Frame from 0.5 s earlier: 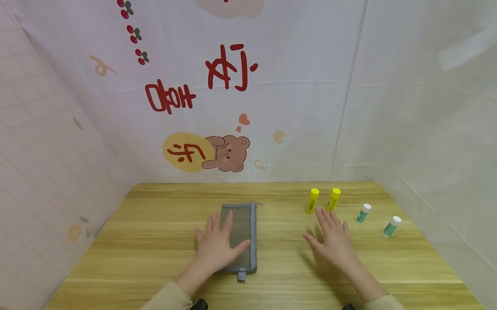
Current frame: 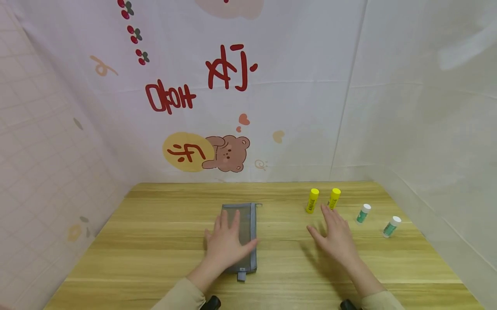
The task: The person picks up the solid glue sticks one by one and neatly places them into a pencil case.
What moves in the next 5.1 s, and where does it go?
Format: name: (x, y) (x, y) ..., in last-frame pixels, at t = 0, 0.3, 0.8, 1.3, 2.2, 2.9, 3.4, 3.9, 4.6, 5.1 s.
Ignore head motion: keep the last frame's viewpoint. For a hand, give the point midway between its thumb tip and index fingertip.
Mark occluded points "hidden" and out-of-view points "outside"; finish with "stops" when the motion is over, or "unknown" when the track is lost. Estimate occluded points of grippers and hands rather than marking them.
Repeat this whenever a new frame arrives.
yellow glue stick: (312, 201) (312, 201) (312, 201) (312, 201) (312, 201) (313, 201) (312, 200) (303, 202) (281, 211) (267, 221)
right hand: (317, 217) (319, 212) (321, 208) (321, 205) (318, 202) (317, 199) (316, 199) (306, 200) (281, 208) (268, 216)

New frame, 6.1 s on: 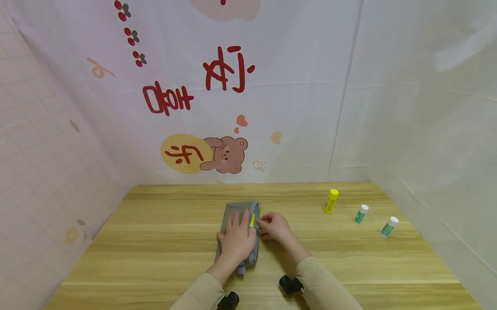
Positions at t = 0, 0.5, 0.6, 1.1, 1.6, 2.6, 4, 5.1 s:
yellow glue stick: (252, 223) (237, 216) stops
right hand: (259, 223) (266, 219) (269, 218) (284, 213) (301, 212) (335, 207) (337, 198) (330, 199)

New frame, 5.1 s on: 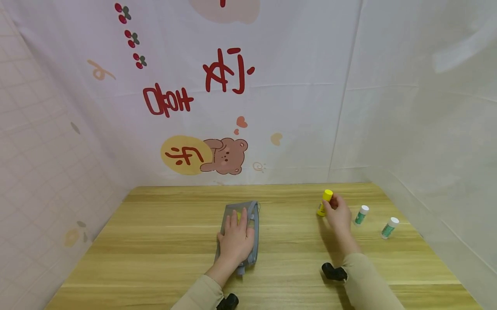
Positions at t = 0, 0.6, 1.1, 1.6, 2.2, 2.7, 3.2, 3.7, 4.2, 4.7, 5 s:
yellow glue stick: (325, 203) (310, 205) (295, 208) (281, 214) (269, 220) (261, 225) (259, 230) (230, 216) stops
right hand: (330, 200) (314, 201) (298, 204) (282, 209) (270, 215) (262, 219) (259, 225) (262, 222) (280, 219) (303, 216) (315, 216)

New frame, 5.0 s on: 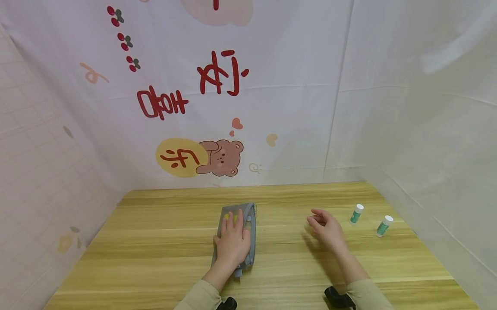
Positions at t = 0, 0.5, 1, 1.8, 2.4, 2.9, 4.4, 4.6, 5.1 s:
green and white glue stick: (356, 214) (356, 214) (356, 214) (356, 214) (356, 214) (357, 213) (331, 214) (325, 214) (308, 216)
right hand: (311, 216) (333, 218) (351, 219) (366, 215) (365, 210) (364, 209) (336, 209) (329, 209) (312, 211)

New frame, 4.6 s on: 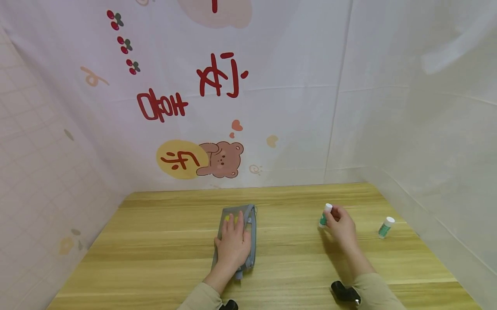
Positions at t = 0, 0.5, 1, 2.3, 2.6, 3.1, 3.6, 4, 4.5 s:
green and white glue stick: (325, 215) (308, 217) (291, 221) (253, 236) (250, 236) (244, 227) stops
right hand: (329, 211) (312, 212) (292, 215) (253, 229) (252, 230) (260, 227) (279, 223) (293, 222) (314, 223)

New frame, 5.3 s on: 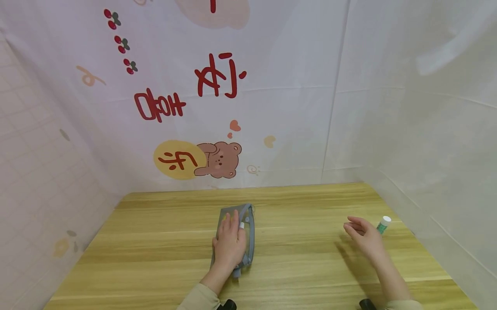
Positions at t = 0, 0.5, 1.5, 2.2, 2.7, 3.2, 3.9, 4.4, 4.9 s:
green and white glue stick: (383, 226) (383, 226) (383, 226) (383, 226) (382, 228) (372, 230) (339, 225) (315, 224) (295, 228)
right hand: (349, 223) (367, 226) (399, 230) (392, 225) (387, 224) (376, 226) (339, 221) (315, 220) (294, 223)

